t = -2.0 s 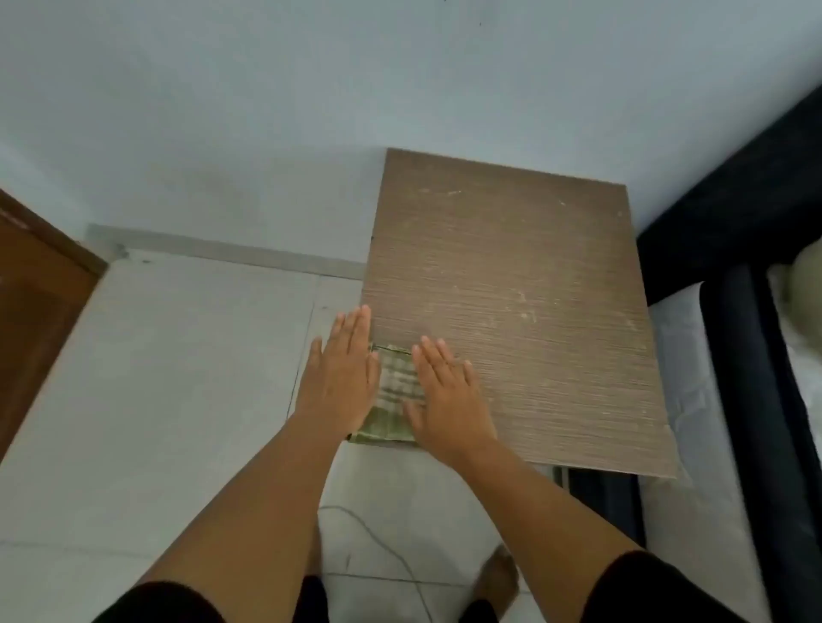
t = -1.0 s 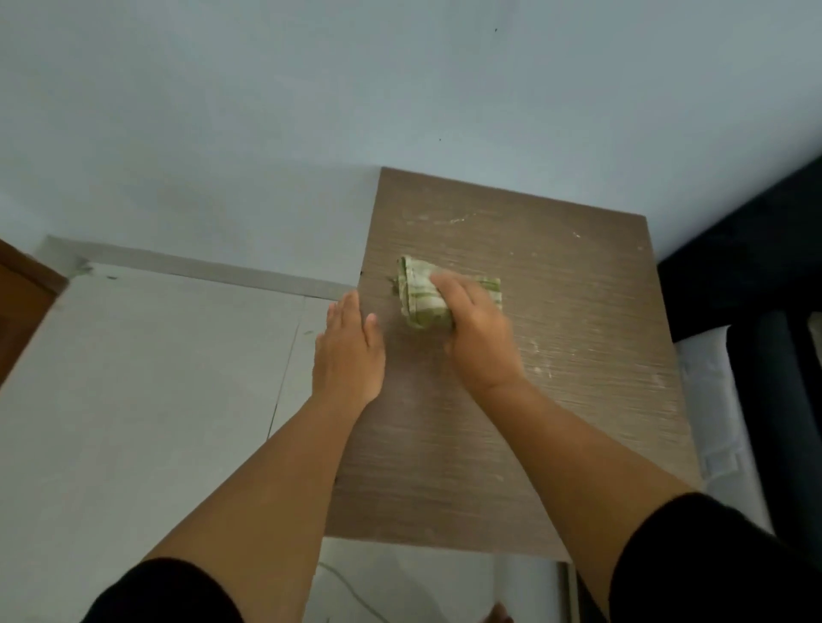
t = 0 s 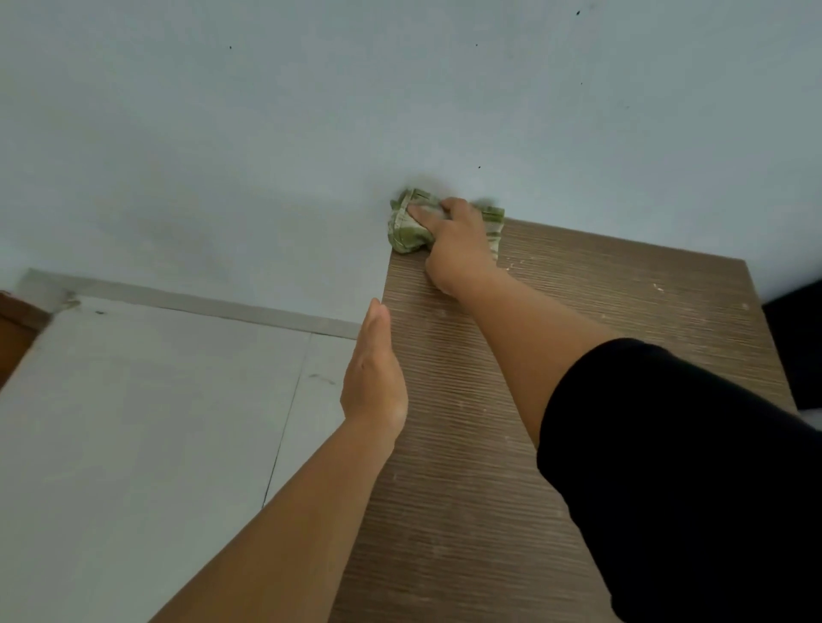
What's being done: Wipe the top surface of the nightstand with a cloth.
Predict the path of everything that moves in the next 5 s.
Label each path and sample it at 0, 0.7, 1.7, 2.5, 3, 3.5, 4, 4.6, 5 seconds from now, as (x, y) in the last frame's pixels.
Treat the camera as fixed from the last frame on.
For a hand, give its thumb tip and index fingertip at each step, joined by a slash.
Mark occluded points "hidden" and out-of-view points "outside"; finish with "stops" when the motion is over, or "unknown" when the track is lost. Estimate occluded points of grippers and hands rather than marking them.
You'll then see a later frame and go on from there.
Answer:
green striped cloth: (443, 224) (421, 347) outside (557, 323) (527, 230) (519, 230) (513, 278) (516, 440) outside
left hand: (384, 301)/(393, 294) (315, 360)/(370, 359) (267, 618)/(334, 592) (446, 352)/(443, 318) (444, 323)/(438, 280) (444, 322)/(438, 278) (439, 322)/(434, 278) (427, 406)/(430, 355) (420, 483)/(424, 420)
right hand: (438, 246)/(416, 202) (429, 367)/(382, 312) outside (565, 346)/(521, 280) (539, 253)/(508, 204) (517, 255)/(495, 218) (522, 310)/(483, 258) (529, 481)/(479, 409) outside/(475, 590)

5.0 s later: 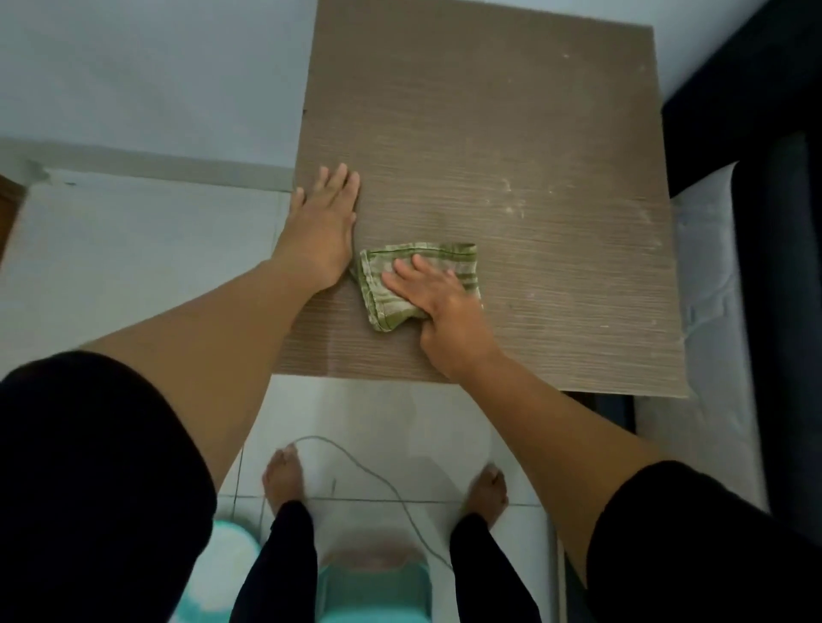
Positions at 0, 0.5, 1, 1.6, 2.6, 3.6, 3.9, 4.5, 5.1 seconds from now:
green striped cloth: (417, 283) (411, 366) (459, 273) (509, 5) (495, 80) (484, 357) (481, 404) (574, 124) (571, 17)
left hand: (348, 208)/(349, 166) (379, 245)/(365, 196) (400, 176)/(389, 139) (447, 102)/(438, 65) (420, 92)/(409, 50) (423, 235)/(419, 195) (435, 246)/(429, 207) (512, 144)/(519, 91) (509, 87)/(497, 50)
right hand: (433, 321)/(390, 271) (431, 400)/(383, 364) (492, 322)/(447, 251) (524, 38)/outside (511, 116)/(474, 63) (501, 389)/(454, 349) (504, 429)/(459, 400) (583, 143)/(554, 114) (585, 32)/outside

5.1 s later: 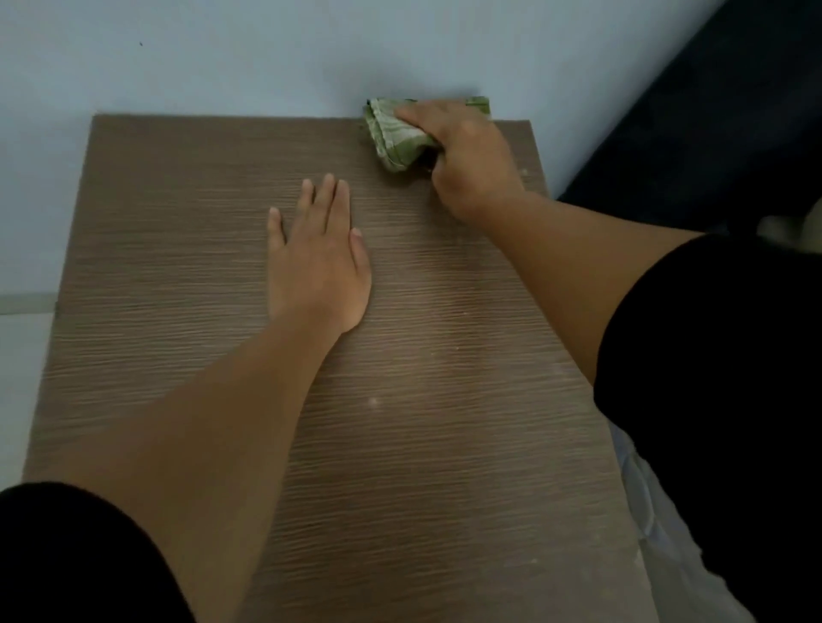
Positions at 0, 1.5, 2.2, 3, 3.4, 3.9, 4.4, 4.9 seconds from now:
green striped cloth: (421, 130) (451, 414) outside (524, 361) (532, 168) (504, 136) (513, 205) (549, 375)
left hand: (356, 225)/(336, 176) (366, 345)/(354, 290) (391, 429)/(376, 365) (429, 341)/(418, 283) (461, 249)/(438, 200) (459, 226)/(436, 175) (454, 221)/(434, 176) (467, 305)/(449, 257)
right hand: (442, 146)/(403, 100) (491, 455)/(421, 403) outside (580, 384)/(530, 329) (569, 195)/(526, 147) (526, 162)/(480, 123) (550, 244)/(492, 192) (586, 416)/(530, 360)

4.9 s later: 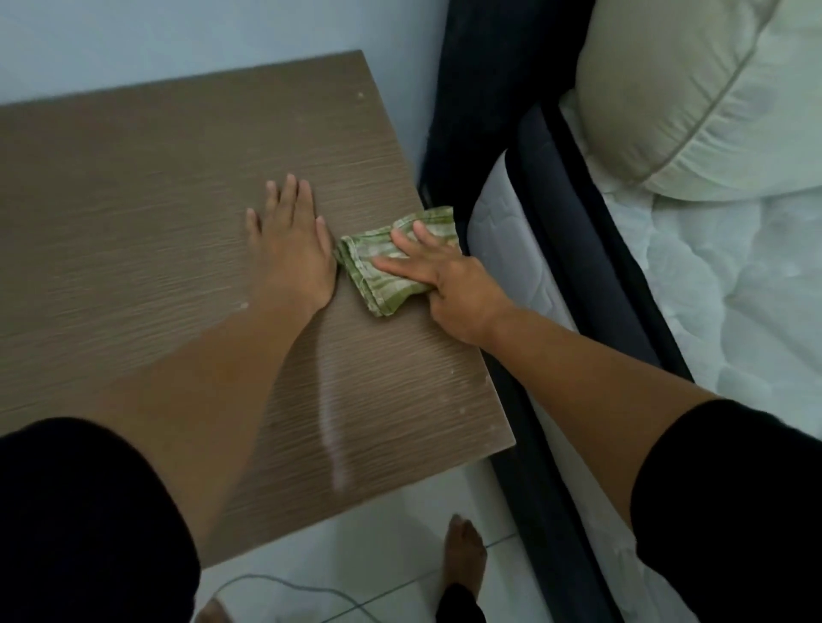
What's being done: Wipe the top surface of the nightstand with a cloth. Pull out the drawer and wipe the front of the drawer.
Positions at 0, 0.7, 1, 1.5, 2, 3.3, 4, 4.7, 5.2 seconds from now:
green striped cloth: (397, 257) (453, 409) (468, 455) (441, 407) (346, 262) (485, 473) (241, 572) outside (162, 565)
left hand: (318, 215)/(299, 178) (363, 326)/(341, 278) (373, 353)/(349, 298) (322, 331)/(304, 272) (176, 294)/(148, 248) (212, 505)/(181, 439) outside/(28, 580) outside outside/(33, 592)
right hand: (438, 286)/(377, 247) (500, 444)/(432, 395) (516, 490)/(444, 444) (504, 425)/(425, 386) (357, 292)/(326, 233) (471, 501)/(494, 455) (254, 585)/(230, 564) outside (193, 563)/(116, 577)

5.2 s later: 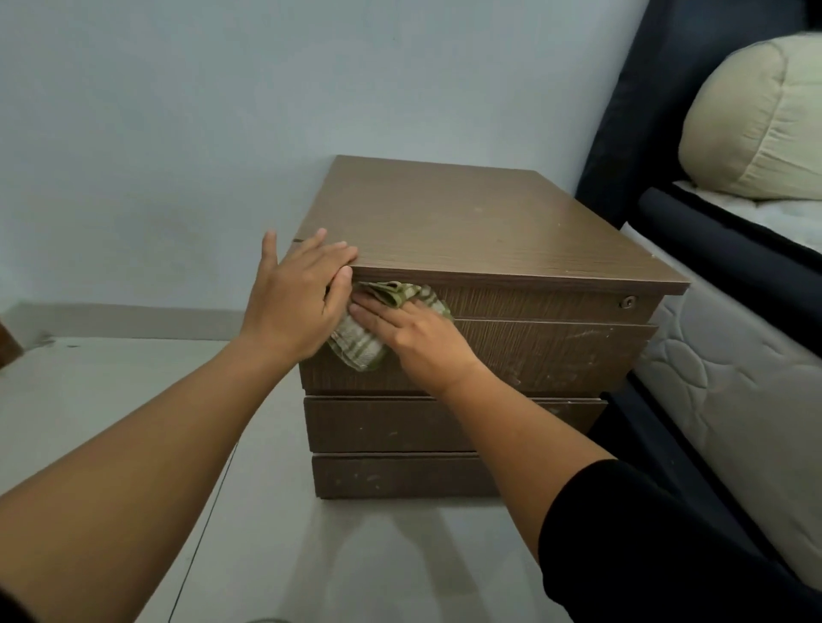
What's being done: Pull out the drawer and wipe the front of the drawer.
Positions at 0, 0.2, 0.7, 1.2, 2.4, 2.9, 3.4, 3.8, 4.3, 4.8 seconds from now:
green striped cloth: (384, 321) (415, 321) (569, 327) (632, 331) (539, 349) (392, 346) (338, 376) (375, 385) (346, 352) (353, 341)
top wooden drawer: (475, 358) (475, 358) (475, 358) (462, 359) (475, 383) (479, 385) (470, 391) (469, 374) (467, 363) (472, 361)
left hand: (344, 267)/(350, 249) (384, 273)/(384, 251) (512, 295)/(509, 262) (526, 346)/(530, 319) (408, 349)/(400, 315) (294, 335)/(300, 320) (256, 328)/(272, 314) (288, 343)/(292, 316) (279, 345)/(290, 313) (293, 363)/(297, 319)
right hand: (397, 341)/(358, 308) (425, 343)/(387, 307) (579, 350)/(554, 303) (648, 357)/(628, 308) (541, 375)/(529, 317) (395, 372)/(381, 310) (341, 413)/(308, 384) (375, 407)/(347, 378) (355, 394)/(324, 372) (360, 367)/(324, 351)

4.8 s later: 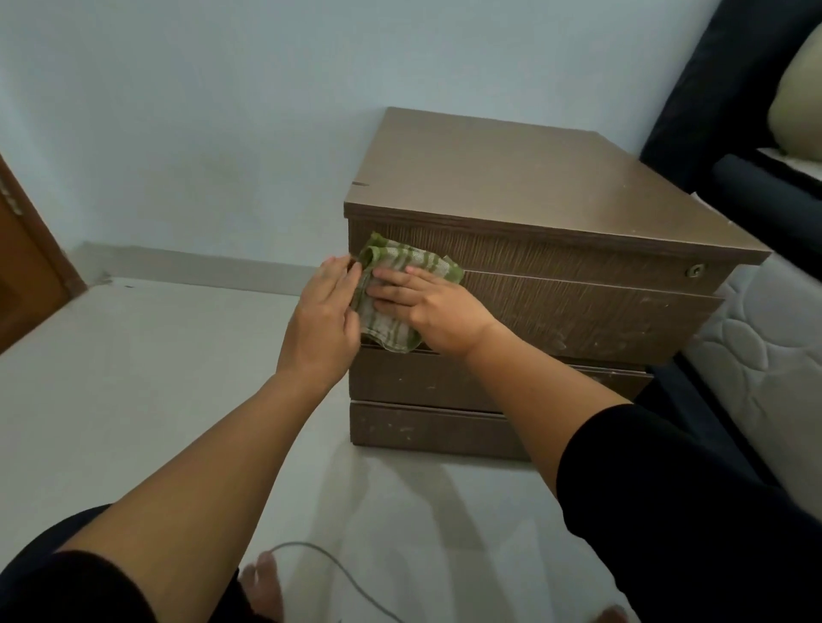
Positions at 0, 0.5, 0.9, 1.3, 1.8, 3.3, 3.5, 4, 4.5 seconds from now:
green striped cloth: (403, 290) (491, 307) (580, 326) (651, 321) (685, 359) (622, 346) (594, 342) (506, 333) (399, 323)
left hand: (346, 305)/(352, 263) (411, 316)/(425, 268) (474, 320)/(488, 271) (530, 326)/(549, 279) (559, 330)/(578, 283) (518, 328)/(540, 283) (489, 320)/(511, 273) (405, 306)/(423, 260) (335, 299)/(363, 252)
right hand: (408, 316)/(374, 298) (502, 330)/(465, 311) (593, 348)/(553, 326) (671, 346)/(628, 331) (711, 396)/(690, 342) (592, 359)/(599, 346) (565, 356)/(572, 345) (479, 349)/(487, 336) (372, 343)/(388, 320)

